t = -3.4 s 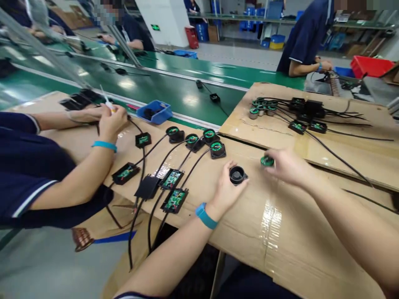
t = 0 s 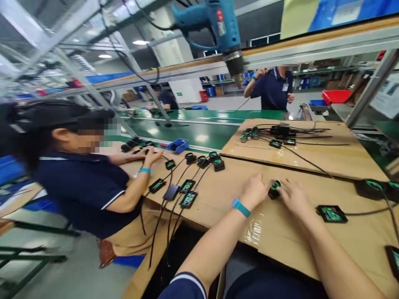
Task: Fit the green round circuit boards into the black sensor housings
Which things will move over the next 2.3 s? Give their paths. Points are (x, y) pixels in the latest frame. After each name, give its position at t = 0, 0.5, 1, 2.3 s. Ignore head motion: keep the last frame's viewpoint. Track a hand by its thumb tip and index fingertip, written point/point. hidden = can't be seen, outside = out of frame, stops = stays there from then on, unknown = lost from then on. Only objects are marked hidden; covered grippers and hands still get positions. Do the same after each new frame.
black sensor housing: (274, 191) (255, 180) (237, 170) (225, 164)
green round circuit board with cabled module: (275, 187) hidden hidden (224, 160)
right hand: (283, 189)/(283, 185) (306, 187)/(308, 186) (302, 196)/(304, 195) (229, 172)/(231, 161)

